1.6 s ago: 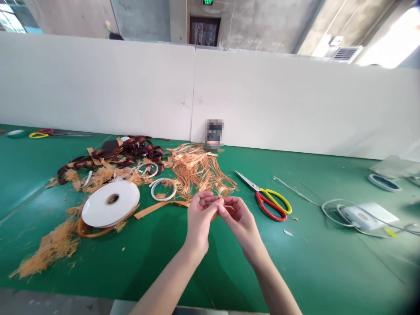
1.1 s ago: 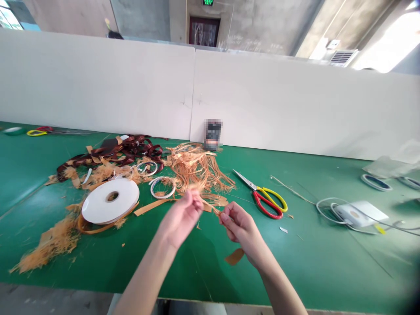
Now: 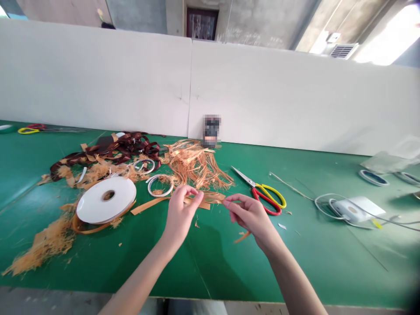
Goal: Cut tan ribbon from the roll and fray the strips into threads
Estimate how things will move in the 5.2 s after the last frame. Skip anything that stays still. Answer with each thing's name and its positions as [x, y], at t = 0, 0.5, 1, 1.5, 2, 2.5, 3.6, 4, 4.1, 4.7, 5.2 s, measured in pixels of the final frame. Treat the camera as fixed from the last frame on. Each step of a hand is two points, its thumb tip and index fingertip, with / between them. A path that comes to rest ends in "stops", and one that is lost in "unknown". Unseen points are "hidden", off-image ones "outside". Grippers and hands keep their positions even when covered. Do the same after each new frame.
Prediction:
frayed tan ribbon strip: [222, 200] [214, 201] [220, 211] [220, 215] [217, 215] [222, 183] [226, 164] [235, 157] [233, 156] [217, 160] [222, 154]
left hand: [204, 193]/[202, 200] [211, 203]/[213, 205] [215, 201]/[214, 208] [218, 203]/[217, 205] [212, 189]/[214, 195] [171, 154]/[165, 141] [208, 147]/[207, 151] [168, 121]/[169, 126] [187, 132]/[188, 139] [220, 158]/[208, 153] [222, 153]/[212, 148]
right hand: [222, 201]/[222, 204] [216, 206]/[214, 209] [220, 204]/[220, 212] [218, 202]/[216, 203] [219, 199]/[217, 204] [231, 174]/[230, 180] [225, 164]/[227, 170] [233, 153]/[236, 163] [232, 150]/[234, 161] [221, 157]/[218, 165] [227, 148]/[225, 157]

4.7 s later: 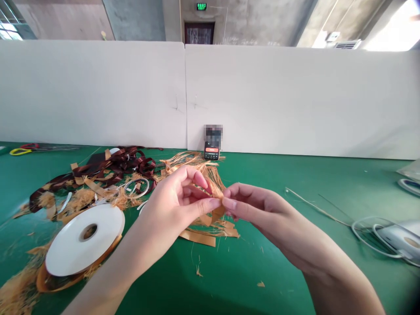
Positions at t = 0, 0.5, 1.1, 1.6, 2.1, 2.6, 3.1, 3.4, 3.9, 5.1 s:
frayed tan ribbon strip: [219, 201] [225, 192] [222, 196] [226, 201] [226, 200] [224, 200] [222, 198] [227, 200] [226, 194] [229, 193]
left hand: [223, 199]/[204, 191] [226, 192]/[210, 181] [220, 183]/[210, 181] [224, 185]/[211, 179] [228, 194]/[214, 187] [225, 189]/[214, 185] [224, 184]/[214, 177] [229, 195]/[215, 174] [236, 204]/[221, 177] [228, 202]/[222, 191]
right hand: [224, 198]/[221, 207] [232, 183]/[230, 196] [229, 189]/[236, 185] [229, 186]/[237, 182] [234, 181]/[237, 174] [231, 190]/[237, 173] [231, 191]/[238, 175] [235, 187]/[239, 175] [231, 192]/[238, 176] [237, 183]/[245, 171]

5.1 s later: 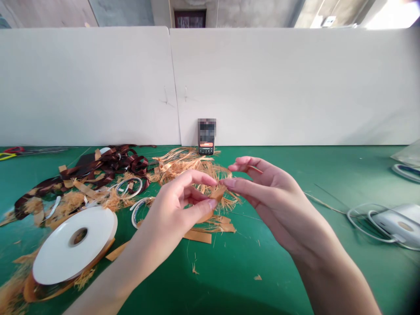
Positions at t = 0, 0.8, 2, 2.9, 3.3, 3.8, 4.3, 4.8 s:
frayed tan ribbon strip: [219, 188] [221, 199] [218, 210] [220, 207] stops
left hand: [218, 198]/[213, 187] [221, 198]/[213, 178] [224, 205]/[224, 184] [229, 212]/[226, 187] [228, 214]/[226, 186] [227, 214]/[224, 187] [225, 212]/[221, 186] [230, 210]/[223, 183]
right hand: [226, 177]/[236, 164] [237, 175]/[240, 168] [224, 191]/[224, 205] [223, 200]/[221, 209] [225, 200]/[226, 209] [229, 190]/[231, 201] [240, 172]/[238, 182] [237, 168]/[237, 178]

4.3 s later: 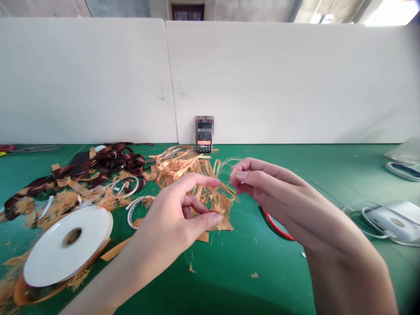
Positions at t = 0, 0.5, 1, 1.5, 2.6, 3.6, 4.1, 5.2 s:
frayed tan ribbon strip: [221, 207] [220, 207] [220, 207] [220, 195] [215, 205] [217, 207] [207, 182] [216, 176]
left hand: [222, 212]/[218, 185] [227, 210]/[220, 181] [227, 212]/[223, 184] [221, 192]/[209, 186] [211, 196]/[224, 199] [220, 207]/[225, 190] [212, 189]/[206, 168] [217, 189]/[203, 170]
right hand: [237, 170]/[236, 181] [235, 167]/[234, 176] [218, 199]/[223, 208] [223, 186]/[230, 198] [239, 170]/[257, 198] [264, 139]/[270, 167] [225, 175]/[230, 211] [225, 167]/[228, 175]

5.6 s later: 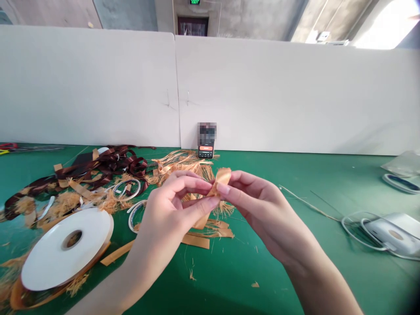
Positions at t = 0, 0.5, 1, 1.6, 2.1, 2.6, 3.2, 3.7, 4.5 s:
frayed tan ribbon strip: [219, 182] [215, 206] [223, 218] [220, 210] [227, 212] [231, 206] [247, 208] [245, 205] [220, 175]
left hand: [221, 194]/[212, 188] [221, 198]/[217, 205] [220, 203]/[215, 208] [225, 202]/[220, 208] [204, 183]/[201, 196] [167, 166]/[163, 174] [180, 176]/[166, 190] [145, 201]/[140, 208] [218, 192]/[212, 206]
right hand: [220, 184]/[219, 185] [210, 201]/[217, 214] [218, 216]/[220, 214] [219, 210]/[224, 205] [231, 197]/[234, 200] [231, 198]/[229, 195] [237, 190]/[245, 211] [246, 188]/[244, 199] [227, 159]/[214, 166]

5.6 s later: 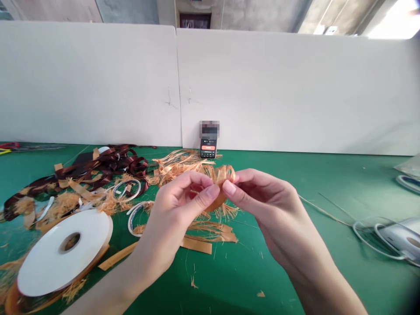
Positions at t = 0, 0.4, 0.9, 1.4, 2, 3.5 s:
frayed tan ribbon strip: [222, 184] [220, 187] [214, 187] [216, 187] [216, 187] [208, 191]
left hand: [219, 183]/[215, 192] [216, 178]/[214, 186] [213, 170]/[213, 181] [211, 169]/[214, 177] [217, 175]/[213, 181] [197, 175]/[195, 180]
right hand: [223, 185]/[227, 185] [230, 178]/[230, 178] [218, 184]/[221, 171] [227, 167]/[225, 162] [228, 168]/[232, 169] [255, 186]/[279, 185]

